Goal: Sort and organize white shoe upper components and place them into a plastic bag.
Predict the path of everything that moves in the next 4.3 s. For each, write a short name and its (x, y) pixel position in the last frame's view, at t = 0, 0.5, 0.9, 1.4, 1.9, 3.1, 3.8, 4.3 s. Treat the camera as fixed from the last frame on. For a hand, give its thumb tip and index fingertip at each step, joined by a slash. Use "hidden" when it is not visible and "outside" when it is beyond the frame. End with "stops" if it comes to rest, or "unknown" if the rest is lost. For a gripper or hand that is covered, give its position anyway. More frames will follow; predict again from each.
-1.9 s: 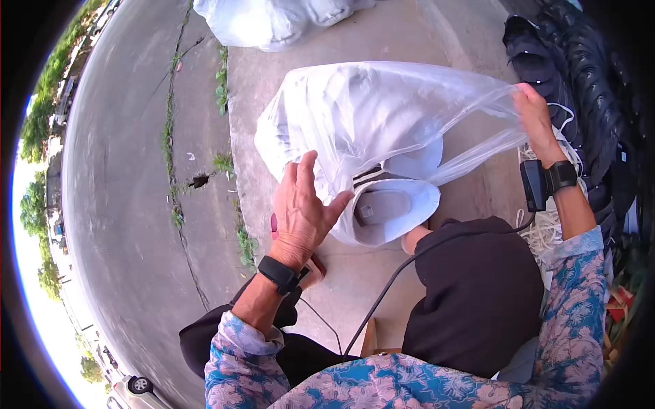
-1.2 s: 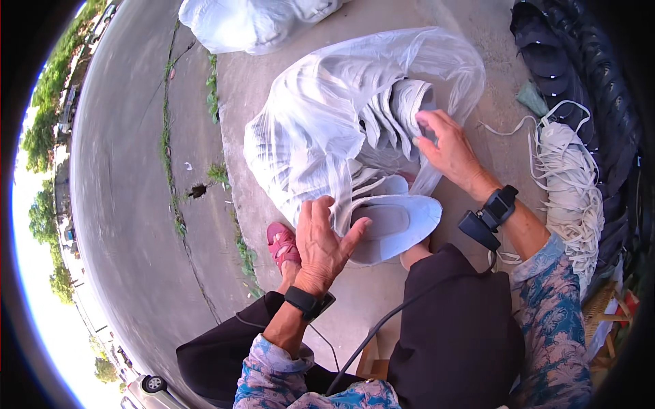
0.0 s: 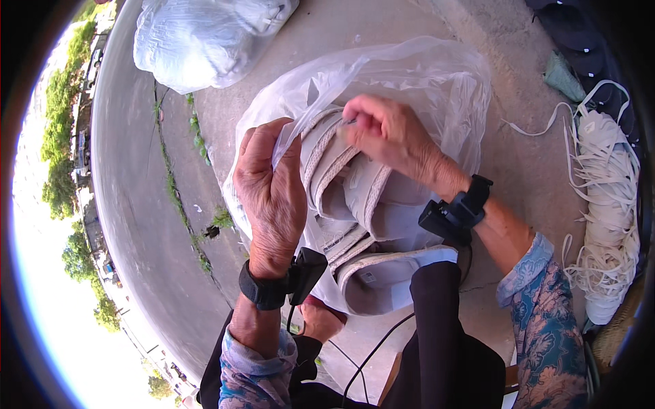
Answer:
translucent plastic bag: (343, 118) (356, 152) (348, 134) (345, 137) (337, 135) (319, 143) stops
bunch of white shoelaces: (604, 210) (604, 210) (604, 210) (617, 232) (551, 268) (562, 311) stops
stack of white shoe uppers: (609, 266) (609, 266) (609, 266) (609, 266) (609, 266) (609, 266) (608, 282) (600, 266)
left hand: (291, 135)/(292, 127) (372, 194)/(375, 184) (332, 166)/(340, 155) (345, 161)/(347, 154) (335, 158)/(338, 154) (526, 343)/(513, 310) (513, 333)/(510, 315) (541, 277)/(534, 262)
right hand: (336, 152)/(345, 128) (328, 189)/(329, 192) (379, 157)/(375, 148) (604, 221)/(633, 211) (481, 328)/(487, 329) unknown

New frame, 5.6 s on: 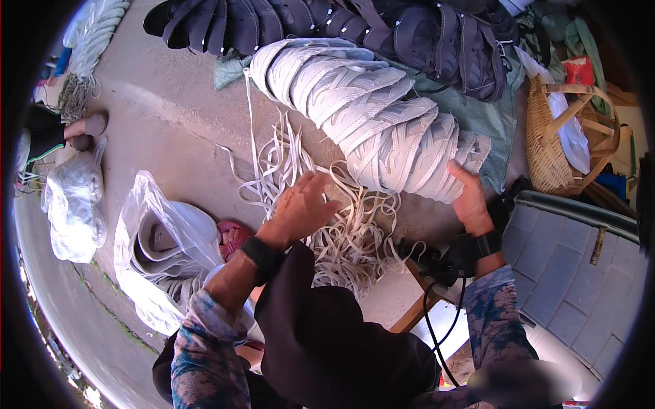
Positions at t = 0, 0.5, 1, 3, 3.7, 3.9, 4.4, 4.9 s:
bunch of white shoelaces: (333, 225) (328, 221) (278, 230) stops
stack of white shoe uppers: (420, 153) (415, 152) (422, 154) (390, 159) (441, 168) (414, 147) (222, 234) (359, 181)
stack of white shoe uppers: (312, 84) (312, 84) (316, 84) (289, 81) (273, 84) (187, 68) (126, 232) (212, 157)
left hand: (337, 205)/(328, 183) (350, 189)/(342, 199) (237, 184)/(225, 180) (297, 77)/(264, 59) (291, 63)/(242, 47) (145, 122)/(132, 89) (109, 236)/(110, 211) (230, 146)/(224, 130)
right hand: (451, 165)/(445, 149) (448, 160)/(444, 145) (451, 161)/(447, 148) (433, 182)/(420, 163) (525, 194)/(502, 175) (550, 181)/(534, 146) (398, 174)/(373, 137) (457, 173)/(441, 162)

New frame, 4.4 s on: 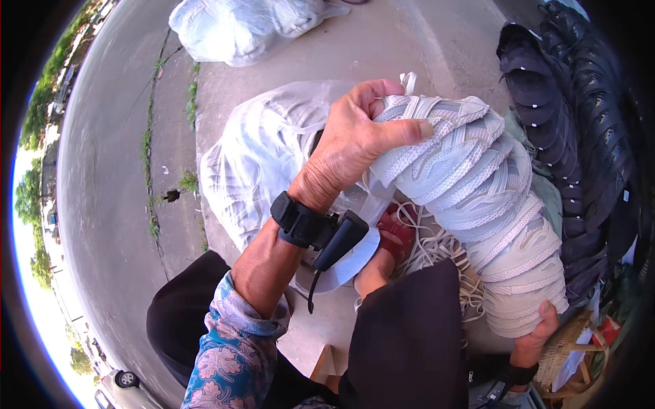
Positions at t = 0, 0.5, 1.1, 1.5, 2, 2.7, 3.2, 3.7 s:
translucent plastic bag: (266, 153) (266, 153) (292, 145) (280, 159) (282, 153) (311, 159) (319, 149) (323, 157)
stack of white shoe uppers: (522, 271) (515, 286) (508, 299) (502, 254) stops
stack of white shoe uppers: (450, 158) (509, 205) (510, 199) stops
nested white shoe uppers: (333, 152) (333, 152) (328, 162) (318, 174) (316, 173) (321, 211) (326, 205) (325, 213)
left hand: (428, 130)/(409, 99) (498, 193)/(488, 167) (327, 150)/(344, 131) (319, 181)/(334, 161) (342, 184)/(349, 170) (300, 196)/(311, 178) (322, 191)/(316, 169) (310, 204)/(305, 187)
right hand: (547, 308)/(541, 275) (532, 324)/(525, 310) (517, 351)/(514, 347) (474, 230)/(486, 211) (377, 130)/(374, 132) (445, 134)/(434, 137) (444, 134)/(431, 136) (465, 142)/(453, 144)

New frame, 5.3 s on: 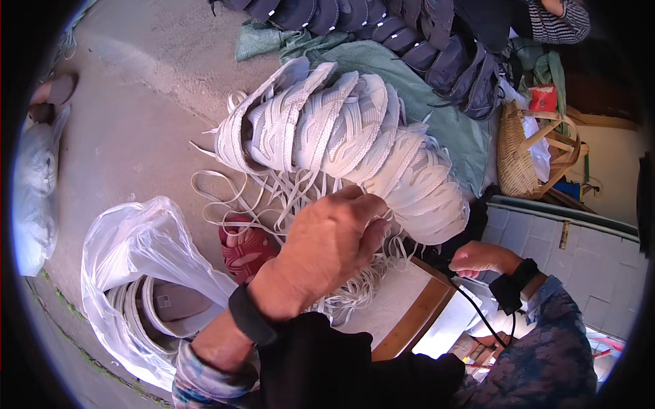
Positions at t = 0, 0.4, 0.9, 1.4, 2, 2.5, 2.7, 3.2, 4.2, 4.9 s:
stack of white shoe uppers: (420, 189) (445, 162) (442, 161) (458, 158) (456, 167) (460, 167) (456, 177) (471, 165) (449, 160) (174, 400)
left hand: (372, 228)/(373, 217) (391, 190)/(392, 156) (396, 169)/(395, 132) (405, 141)/(394, 126) (406, 180)/(404, 152) (412, 162)/(416, 133) (404, 143)/(399, 120) (422, 150)/(418, 145) (410, 152)/(376, 128) (274, 315)/(154, 231)
right hand: (450, 263)/(454, 268) (462, 203)/(452, 183) (457, 177)/(437, 169) (458, 175)/(436, 164) (470, 186)/(445, 172) unknown

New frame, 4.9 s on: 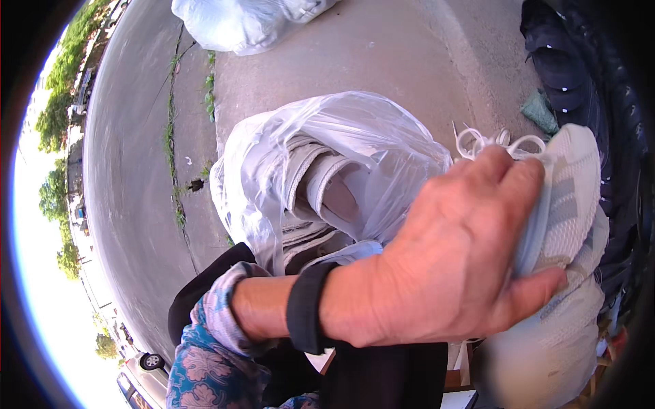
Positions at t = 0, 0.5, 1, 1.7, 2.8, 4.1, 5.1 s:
translucent plastic bag: (302, 164) (302, 164) (247, 168) (270, 193) (251, 157) (279, 159) (293, 161)
stack of white shoe uppers: (548, 266) (412, 213) hidden hidden hidden hidden hidden
left hand: (531, 274)/(520, 185) (308, 119)/(316, 128) (350, 95)/(358, 100) (321, 132)/(328, 124) (307, 49)/(314, 58) (381, 94)/(374, 100) (394, 88)/(391, 107)

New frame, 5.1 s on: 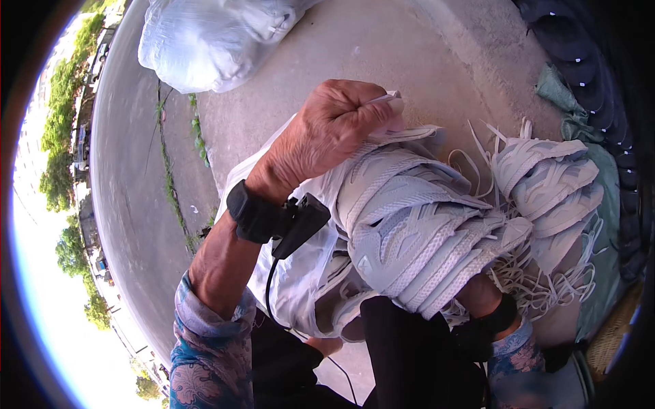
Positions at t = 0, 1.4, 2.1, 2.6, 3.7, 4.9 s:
translucent plastic bag: (292, 225) (271, 223) (261, 206) (261, 206) (266, 209) (284, 184)
stack of white shoe uppers: hidden (397, 229) (395, 183) (381, 194) (385, 210) (401, 223)
left hand: (396, 104)/(395, 126) (349, 138)/(336, 148) (433, 241)/(425, 172) (384, 215)/(391, 181) (343, 248)/(341, 225) (375, 183)/(389, 157)

